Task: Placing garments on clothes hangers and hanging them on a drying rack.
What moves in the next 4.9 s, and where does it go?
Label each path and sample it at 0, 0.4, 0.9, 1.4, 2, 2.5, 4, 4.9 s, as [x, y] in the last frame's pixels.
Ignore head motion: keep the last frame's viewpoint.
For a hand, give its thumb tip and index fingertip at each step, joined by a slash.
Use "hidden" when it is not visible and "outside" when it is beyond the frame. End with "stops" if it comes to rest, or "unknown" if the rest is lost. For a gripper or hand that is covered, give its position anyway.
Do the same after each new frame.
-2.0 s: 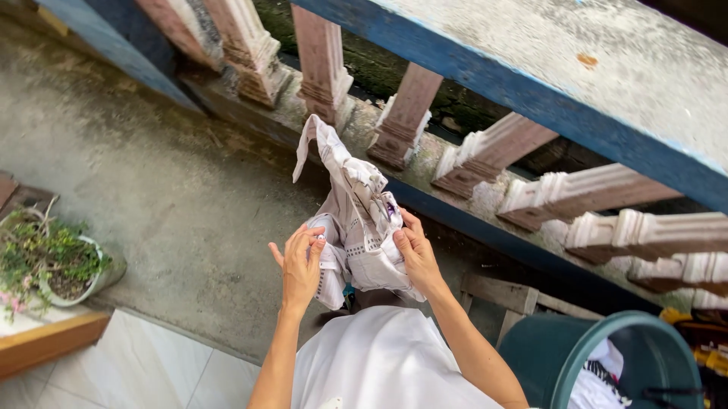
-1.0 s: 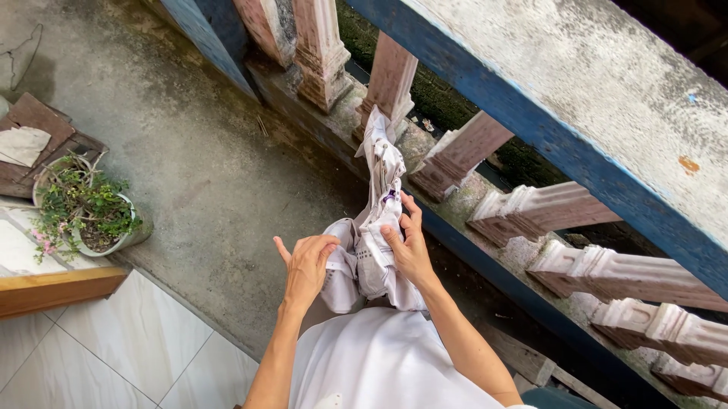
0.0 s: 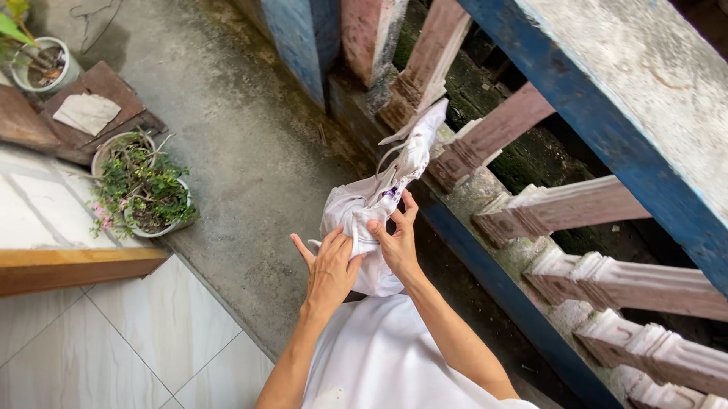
pale patterned shirt on a hanger: [373, 204] [344, 195] [315, 134] [325, 55] [337, 35] outside outside outside
left hand: [362, 255]/[355, 248] [312, 229]/[308, 223] [289, 165]/[283, 164] [292, 81]/[286, 90] [291, 48]/[287, 58] outside/[249, 11] outside outside
right hand: [366, 221]/[372, 207] [350, 196]/[346, 197] [402, 67]/[414, 55] outside outside outside outside outside

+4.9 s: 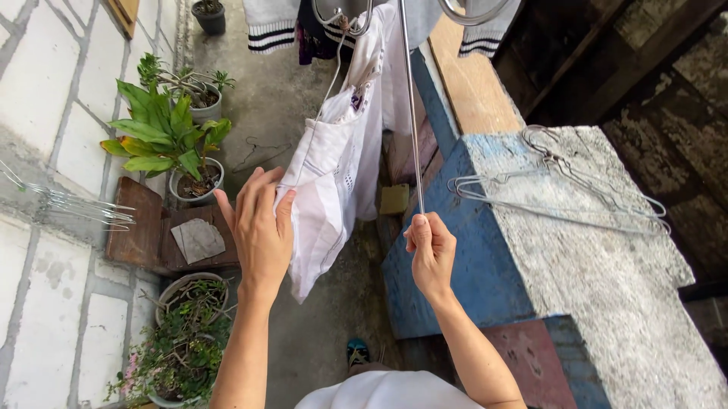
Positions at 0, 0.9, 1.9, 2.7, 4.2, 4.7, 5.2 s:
pale patterned shirt on a hanger: [339, 159] [369, 94] outside outside [466, 123] stops
metal forked hanging pole: [411, 97] [487, 22] outside hidden outside [546, 75] [575, 255]
left hand: [296, 190]/[286, 191] [346, 187]/[315, 163] [373, 56]/outside [413, 16]/outside [441, 92]/[446, 39] [478, 198]/[491, 150] [495, 259]/[504, 221]
right hand: [420, 216]/[409, 242] [455, 144]/[438, 172] outside outside outside [638, 172]/[643, 157] [691, 329]/[682, 318]

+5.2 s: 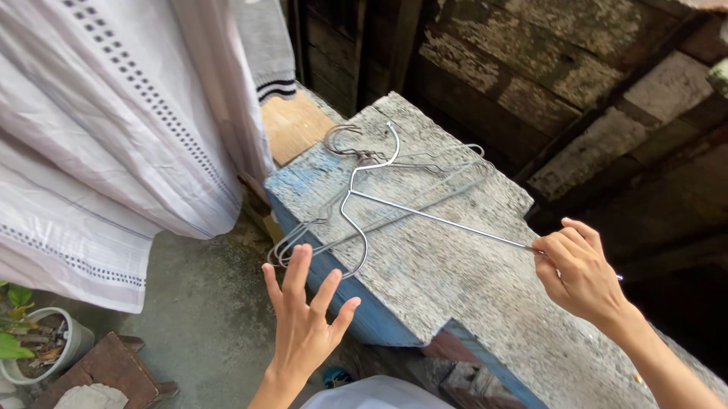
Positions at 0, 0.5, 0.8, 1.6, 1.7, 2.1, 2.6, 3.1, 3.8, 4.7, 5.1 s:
metal forked hanging pole: [438, 219] [489, 297] [514, 323] [544, 350] [544, 351] [550, 360] stops
wire clothes hanger: hidden hidden hidden hidden hidden hidden hidden [392, 195] [417, 184] outside outside
left hand: [360, 299]/[338, 270] [404, 325]/[407, 304] [429, 348]/[436, 314] [420, 399]/[431, 363] [412, 399]/[420, 362] [384, 377]/[387, 338] [343, 300]/[335, 262] [338, 261]/[328, 240] [359, 269]/[347, 245] outside/[376, 402] outside
right hand: [544, 254]/[534, 247] [587, 352]/[577, 340] [606, 406]/[602, 394] outside outside outside/[471, 396] [410, 348]/[416, 327] [402, 327]/[408, 305] [425, 315]/[442, 286] outside outside

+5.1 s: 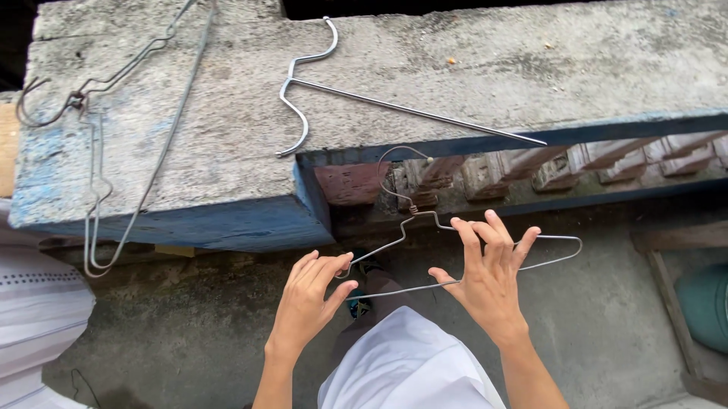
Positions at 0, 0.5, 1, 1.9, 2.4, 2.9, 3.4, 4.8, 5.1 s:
wire clothes hanger: [438, 244] [490, 256] [619, 296] [718, 383] outside outside outside outside outside
left hand: [355, 284]/[351, 255] [415, 277]/[416, 268] [535, 311]/[530, 292] [680, 352]/[687, 334] [699, 368]/[716, 354] outside outside outside outside
right hand: [432, 270]/[456, 219] [461, 296]/[503, 247] [595, 293]/[599, 273] [713, 387]/[702, 381] outside outside outside outside outside

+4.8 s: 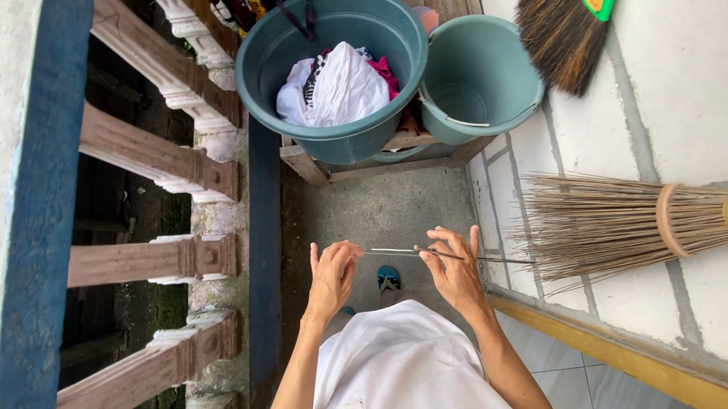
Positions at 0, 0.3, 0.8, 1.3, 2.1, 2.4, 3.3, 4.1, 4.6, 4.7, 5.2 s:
wire clothes hanger: [432, 253] [456, 236] [476, 199] [450, 126] [408, 97] [399, 87] [372, 24] [393, 1] outside [447, 8] [439, 16]
small white ruffled garment: [347, 89] [347, 89] [347, 89] [347, 89] [347, 89] [352, 97] [343, 26] [351, 3] outside outside [366, 20]
left hand: [355, 259]/[362, 259] [383, 244]/[384, 241] [394, 196]/[394, 181] [365, 132]/[355, 116] [337, 134]/[330, 117] [344, 129]/[332, 114] [357, 46]/[356, 41] outside outside [318, 4]/outside [325, 36]/[321, 34]
right hand: [420, 252]/[428, 257] [445, 236]/[453, 243] [470, 198]/[476, 209] [442, 127]/[450, 139] [400, 101]/[412, 114] [392, 91]/[405, 103] [358, 51]/[371, 29] [388, 28]/[400, 6] [424, 4]/[441, 13] [427, 13]/[443, 22] [434, 21]/[443, 37]

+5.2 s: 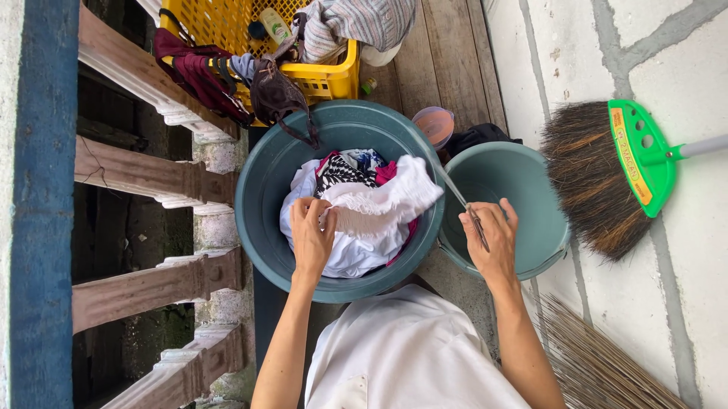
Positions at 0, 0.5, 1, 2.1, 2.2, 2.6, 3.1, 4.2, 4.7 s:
wire clothes hanger: [464, 204] [466, 230] [454, 211] [408, 208] [409, 206] [387, 187] [383, 190] [370, 195] [365, 199]
small white ruffled garment: [381, 202] [376, 204] [379, 202] [359, 222] [365, 220] [365, 223] [351, 228] [340, 233] [341, 232]
left hand: [335, 210]/[330, 209] [327, 213]/[336, 209] [346, 228]/[349, 201] [372, 230]/[365, 213] [368, 226]/[362, 215] [350, 218]/[345, 209] [345, 228]/[339, 220] [318, 238]/[319, 231] [313, 242]/[314, 236]
right hand: [459, 215]/[468, 225] [453, 232]/[468, 240] [419, 224]/[436, 221] [394, 211]/[401, 216] [386, 209]/[393, 208] [403, 206]/[402, 199] [375, 209]/[373, 189] [389, 190]/[381, 194] [431, 170]/[391, 181]

